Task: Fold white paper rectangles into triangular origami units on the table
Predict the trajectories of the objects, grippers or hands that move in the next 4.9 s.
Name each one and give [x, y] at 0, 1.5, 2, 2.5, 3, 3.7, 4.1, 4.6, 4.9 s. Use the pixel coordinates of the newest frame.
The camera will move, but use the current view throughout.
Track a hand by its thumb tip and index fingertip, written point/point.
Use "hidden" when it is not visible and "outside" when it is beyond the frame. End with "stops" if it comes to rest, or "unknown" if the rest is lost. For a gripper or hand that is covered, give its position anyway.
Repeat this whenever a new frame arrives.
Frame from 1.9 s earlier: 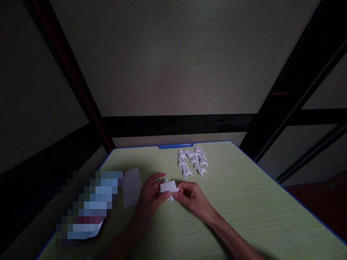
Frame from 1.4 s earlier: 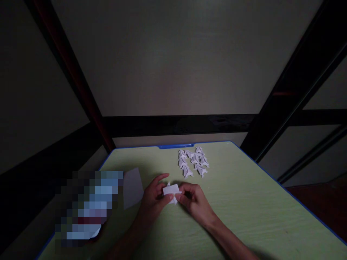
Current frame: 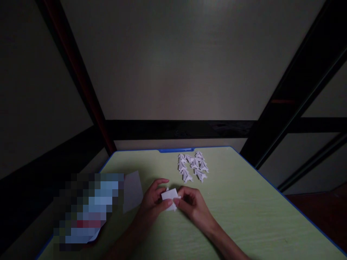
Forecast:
white folded origami unit: [170, 198] [182, 196] [185, 197] [187, 196] [187, 197] stops
left hand: [174, 200]/[168, 181] [181, 195]/[178, 195] [181, 196]/[184, 196] [183, 197]/[187, 199] [183, 198]/[187, 203] [181, 198]/[186, 204] [181, 199]/[187, 204] [180, 191]/[182, 196] [184, 195]/[185, 203]
right hand: [173, 201]/[179, 204] [184, 190]/[185, 197] [187, 189]/[188, 196] [189, 188]/[190, 194] [185, 194]/[187, 192] [187, 190]/[188, 195] stops

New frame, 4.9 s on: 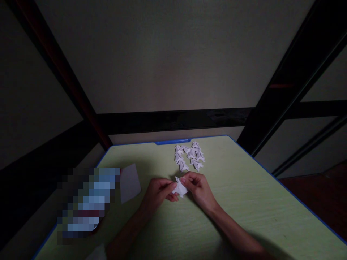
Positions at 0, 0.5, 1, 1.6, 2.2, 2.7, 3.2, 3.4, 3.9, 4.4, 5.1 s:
left hand: [179, 184]/[180, 191] [179, 186]/[178, 192] [178, 185]/[177, 194] [179, 185]/[179, 193] [178, 188]/[179, 194] [180, 188]/[177, 193] [179, 188]/[177, 194] [178, 184]/[178, 191] [179, 186]/[173, 197] [178, 183]/[176, 176] [177, 182]/[177, 187]
right hand: [180, 178]/[183, 185] [180, 178]/[182, 185] [176, 186]/[182, 187] [179, 181]/[182, 187] [180, 177]/[183, 187] [178, 183]/[181, 190] [179, 180]/[182, 189] [181, 177]/[184, 186] [180, 178]/[184, 187] [178, 179]/[182, 187] [182, 176]/[181, 176]

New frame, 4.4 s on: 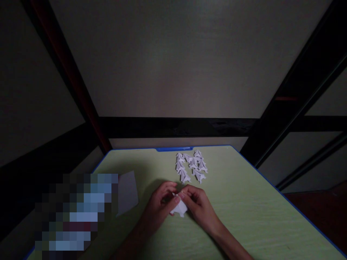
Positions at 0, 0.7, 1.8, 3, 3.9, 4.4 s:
white folded origami unit: [179, 207] [181, 201] [177, 194] [177, 199] stops
left hand: [180, 198]/[177, 188] [178, 195]/[178, 201] [177, 192]/[177, 196] [174, 190]/[177, 195] [175, 189]/[176, 197] [177, 189]/[178, 198]
right hand: [180, 193]/[183, 202] [184, 189]/[183, 188] [177, 197]/[184, 192] [180, 195]/[174, 199] [181, 197]/[174, 199] [181, 197]/[177, 205]

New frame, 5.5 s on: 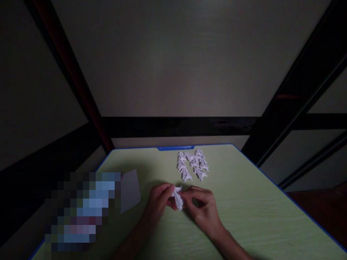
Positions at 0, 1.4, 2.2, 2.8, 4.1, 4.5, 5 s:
white folded origami unit: [178, 199] [179, 201] [180, 192] [179, 193] [180, 190] [178, 190] [180, 196]
left hand: [178, 186]/[178, 195] [179, 191]/[175, 204] [182, 194]/[180, 194] [180, 195]/[178, 204] [180, 193]/[178, 202] [178, 192]/[176, 200] [182, 197]/[179, 205]
right hand: [183, 196]/[177, 201] [180, 197]/[181, 205] [181, 190]/[183, 199] stops

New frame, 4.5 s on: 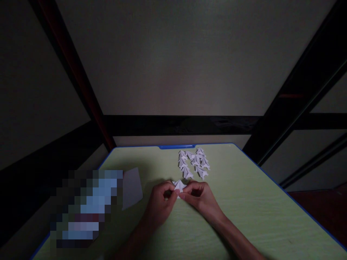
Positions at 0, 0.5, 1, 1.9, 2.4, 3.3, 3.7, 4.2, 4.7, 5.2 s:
white folded origami unit: [179, 188] [182, 193] [182, 190] [178, 185] [180, 188] [182, 193] [182, 194] [181, 192] [179, 186] [181, 187]
left hand: [180, 190]/[178, 197] [183, 195]/[181, 203] [185, 196]/[181, 202] [180, 190]/[177, 197] [182, 193]/[180, 200] [183, 196]/[181, 190] [184, 198]/[182, 188] [184, 198]/[179, 194] [180, 188]/[175, 186] [178, 190]/[179, 192]
right hand: [179, 195]/[183, 198] [184, 191]/[185, 197] [185, 189]/[185, 192] [186, 183]/[189, 189] [182, 186]/[183, 188] [184, 187]/[187, 190] [184, 188]/[185, 193] [182, 191]/[186, 184] [180, 191]/[186, 180] [183, 191]/[192, 184]

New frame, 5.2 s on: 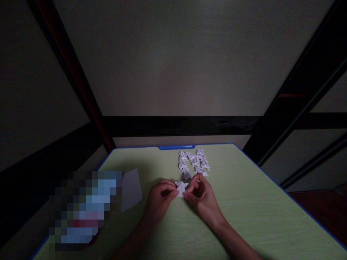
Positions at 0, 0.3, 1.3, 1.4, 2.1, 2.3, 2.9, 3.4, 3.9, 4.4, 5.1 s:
white folded origami unit: [181, 188] [181, 188] [184, 188] [184, 188] [180, 185] [174, 181] [174, 178] stops
white paper rectangle: [131, 190] [131, 190] [131, 190] [131, 190] [131, 190] [131, 190] [131, 190] [132, 185] [162, 189] [172, 198] [183, 197]
left hand: [178, 191]/[179, 194] [178, 189]/[178, 194] [175, 188]/[175, 193] [175, 189]/[175, 194] [175, 195]/[180, 189] [175, 195]/[181, 188] [149, 192]/[146, 181] [139, 194]/[142, 198] [174, 212]/[174, 221] [164, 179]/[156, 174] [180, 196]/[180, 191]
right hand: [183, 192]/[192, 185] [183, 190]/[194, 190] [180, 212]/[180, 201] [182, 211]/[181, 204] [184, 208]/[181, 210] [185, 207]/[180, 207] [185, 207]/[177, 199] [182, 208]/[175, 205] [179, 215]/[166, 207] [178, 210]/[173, 203] [188, 190]/[190, 196]

